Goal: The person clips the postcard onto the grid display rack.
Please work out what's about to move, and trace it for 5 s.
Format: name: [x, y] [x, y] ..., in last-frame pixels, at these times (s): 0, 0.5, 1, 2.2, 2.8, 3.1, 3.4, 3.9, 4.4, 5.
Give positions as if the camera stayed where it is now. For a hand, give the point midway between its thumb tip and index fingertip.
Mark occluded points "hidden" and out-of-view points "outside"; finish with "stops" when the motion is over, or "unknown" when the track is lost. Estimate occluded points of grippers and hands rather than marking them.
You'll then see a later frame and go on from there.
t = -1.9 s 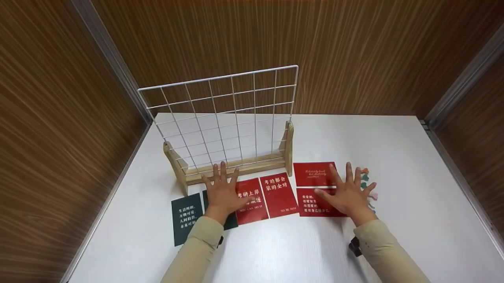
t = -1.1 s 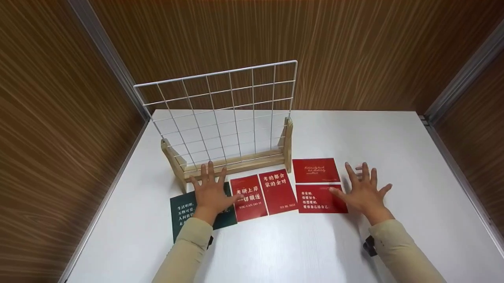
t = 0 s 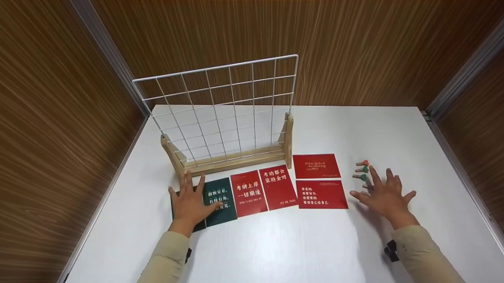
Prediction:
wooden clip with blue heart: hidden hidden [367, 203] [367, 203] [367, 203] [368, 204] [367, 204] [364, 202] [363, 199] [362, 195]
right hand: [366, 178] [372, 183] [373, 189] [370, 202] [371, 203] [371, 204] [372, 204] [369, 202] [367, 199] [366, 195]

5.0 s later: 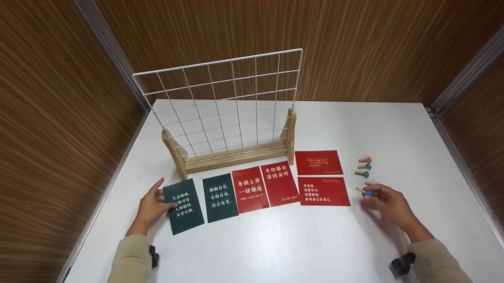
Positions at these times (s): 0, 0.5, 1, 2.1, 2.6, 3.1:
dark green postcard with four lines of text: [184, 206] [182, 206] [184, 201] [203, 173] [220, 155] [238, 144]
wooden clip with blue heart: [365, 192] [363, 190] [362, 184] [359, 154] [355, 137] [345, 123]
left hand: [175, 190] [174, 190] [174, 183] [192, 155] [210, 137] [229, 124]
right hand: [368, 193] [368, 188] [367, 179] [365, 150] [360, 134] [351, 119]

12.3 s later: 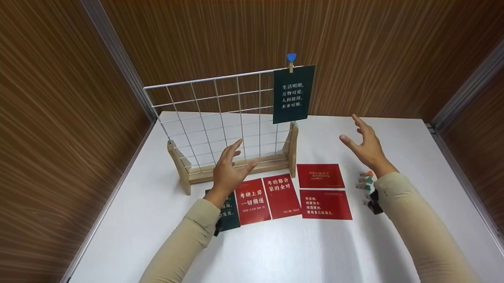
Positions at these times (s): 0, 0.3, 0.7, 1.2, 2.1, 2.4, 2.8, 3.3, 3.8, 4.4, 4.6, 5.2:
left hand: [252, 150] [247, 158] [237, 168] [231, 181] [223, 189] [220, 190] [219, 191] stops
right hand: [351, 126] [357, 135] [371, 150] [382, 168] [381, 187] [380, 194] [378, 200] [378, 203] [376, 207] [376, 209] [377, 208] [376, 204]

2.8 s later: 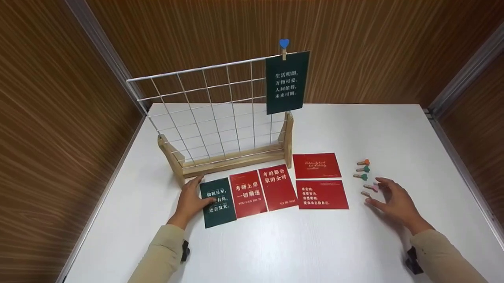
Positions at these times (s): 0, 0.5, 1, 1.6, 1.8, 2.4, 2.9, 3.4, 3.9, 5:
dark green postcard with three lines of text: [217, 203] [217, 203] [217, 203] [217, 203] [217, 204] [217, 205] [217, 203] [218, 203] [218, 200] [220, 175]
wooden clip with pale heart: [366, 194] [366, 194] [366, 194] [366, 197] [366, 196] [365, 190] [360, 188] [353, 185] [345, 177] [327, 145]
left hand: [214, 184] [213, 185] [214, 186] [214, 186] [214, 186] [212, 187] [213, 187] [213, 187] [213, 183] [215, 155]
right hand: [375, 189] [375, 192] [373, 196] [373, 197] [374, 196] [372, 192] [370, 189] [361, 186] [354, 177] [334, 143]

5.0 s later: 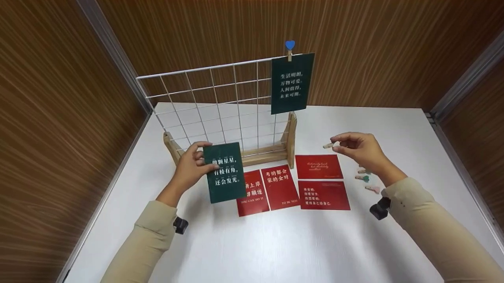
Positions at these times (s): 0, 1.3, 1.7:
dark green postcard with three lines of text: [224, 172] [235, 137] [239, 129]
wooden clip with pale heart: [330, 145] [304, 104] [294, 93]
left hand: [219, 154] [229, 117] [233, 109]
right hand: [337, 144] [312, 99] [303, 86]

